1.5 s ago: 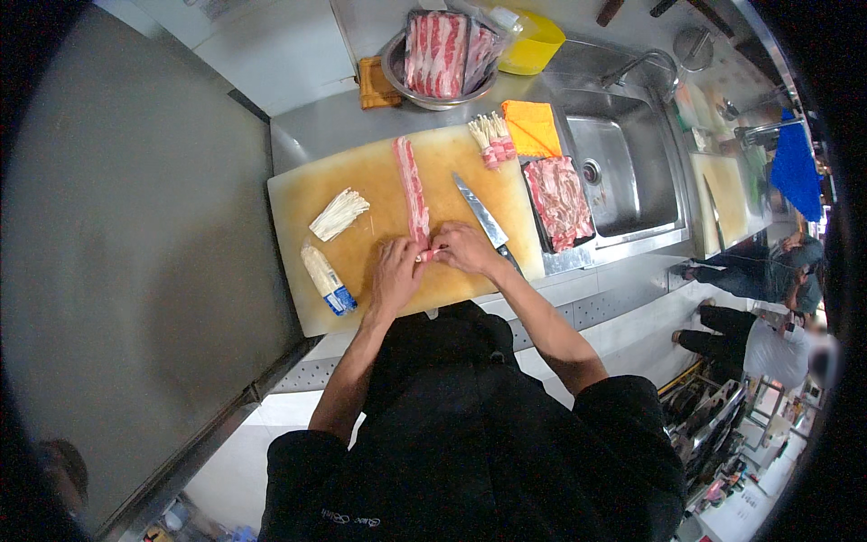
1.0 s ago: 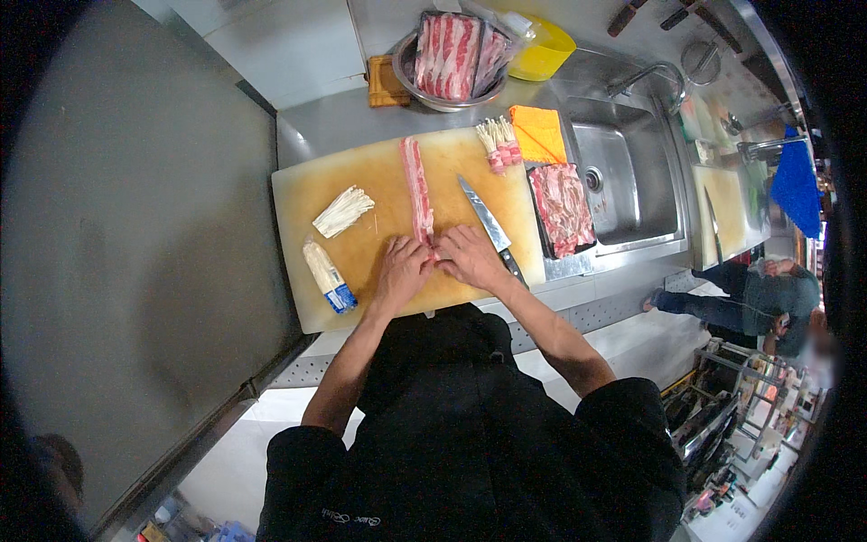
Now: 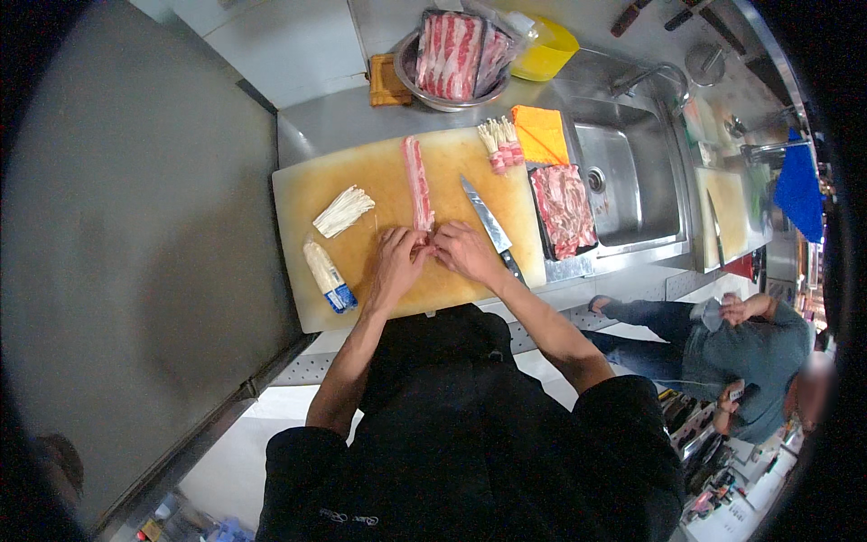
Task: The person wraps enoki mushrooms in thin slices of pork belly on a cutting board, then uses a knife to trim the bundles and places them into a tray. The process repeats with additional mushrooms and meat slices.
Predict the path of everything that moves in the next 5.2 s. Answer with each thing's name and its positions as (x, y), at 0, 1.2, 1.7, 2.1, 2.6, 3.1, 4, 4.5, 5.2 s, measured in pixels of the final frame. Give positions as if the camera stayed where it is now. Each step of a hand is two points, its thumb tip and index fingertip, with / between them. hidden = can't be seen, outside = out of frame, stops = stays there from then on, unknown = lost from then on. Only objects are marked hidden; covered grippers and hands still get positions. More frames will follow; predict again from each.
pork belly slice rolled around enoki mushrooms: (425, 238) (424, 229) (424, 228) (425, 216) (424, 213) (415, 199) (410, 193) (408, 203) (419, 208)
left hand: (428, 253)/(424, 242) (425, 244)/(422, 234) (420, 243)/(421, 232) (420, 233)/(418, 223) (419, 234)/(419, 226) (420, 218)/(420, 201) (404, 211)/(401, 201) (405, 219)/(406, 206) (416, 223)/(414, 213)
right hand: (437, 255)/(436, 243) (436, 247)/(434, 230) (431, 239)/(430, 226) (437, 241)/(435, 226) (430, 230)/(431, 219) (422, 224)/(421, 217) (414, 214)/(419, 207) (406, 216)/(414, 205) (432, 221)/(431, 215)

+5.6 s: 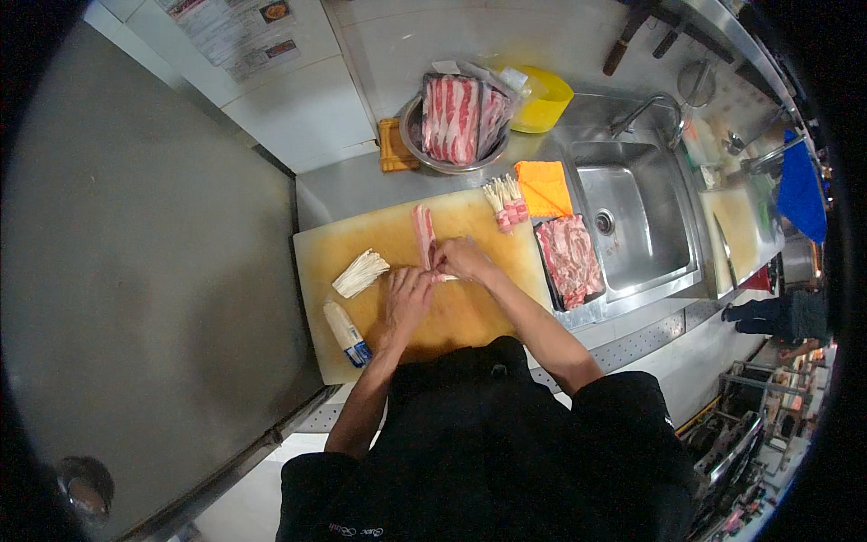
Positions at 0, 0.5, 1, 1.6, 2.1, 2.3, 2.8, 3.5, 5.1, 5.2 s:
pork belly slice rolled around enoki mushrooms: (431, 268) (430, 267) (429, 261) (427, 256) (411, 238) (413, 246) (412, 237) (410, 227) (428, 239) (427, 239)
left hand: (430, 287)/(430, 273) (430, 280)/(428, 269) (430, 275)/(428, 269) (427, 273)/(425, 258) (418, 251)/(409, 245) (426, 257)/(410, 248) (415, 247)/(409, 242) (425, 244)/(419, 238) (414, 241)/(415, 226) (417, 245)/(420, 231)
right hand: (441, 270)/(439, 266) (440, 280)/(440, 265) (440, 272)/(438, 257) (434, 267)/(433, 258) (417, 257)/(420, 245) (417, 253)/(419, 242) (413, 250)/(416, 239) (409, 236)/(410, 224) (518, 325)/(531, 307) (516, 326)/(530, 305)

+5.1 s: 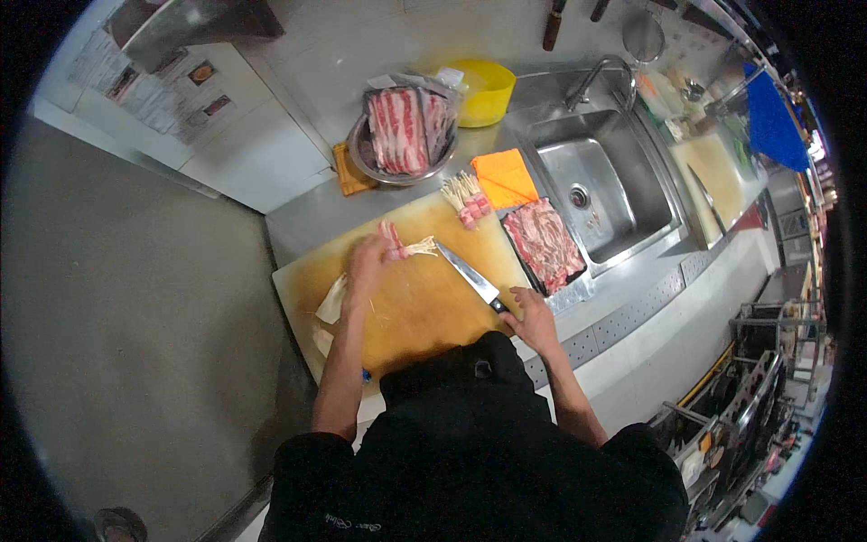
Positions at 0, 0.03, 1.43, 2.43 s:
pork belly slice rolled around enoki mushrooms: (398, 248) (398, 248) (445, 277) (436, 279)
chef's knife with black handle: (475, 280) (475, 280) (508, 292) (455, 296)
left hand: (385, 253)/(383, 239) (389, 256)/(389, 242) (431, 281)/(438, 263) (434, 266)/(422, 272)
right hand: (503, 314)/(513, 294) (501, 316)/(511, 292) (518, 334)/(523, 305) (467, 337)/(468, 306)

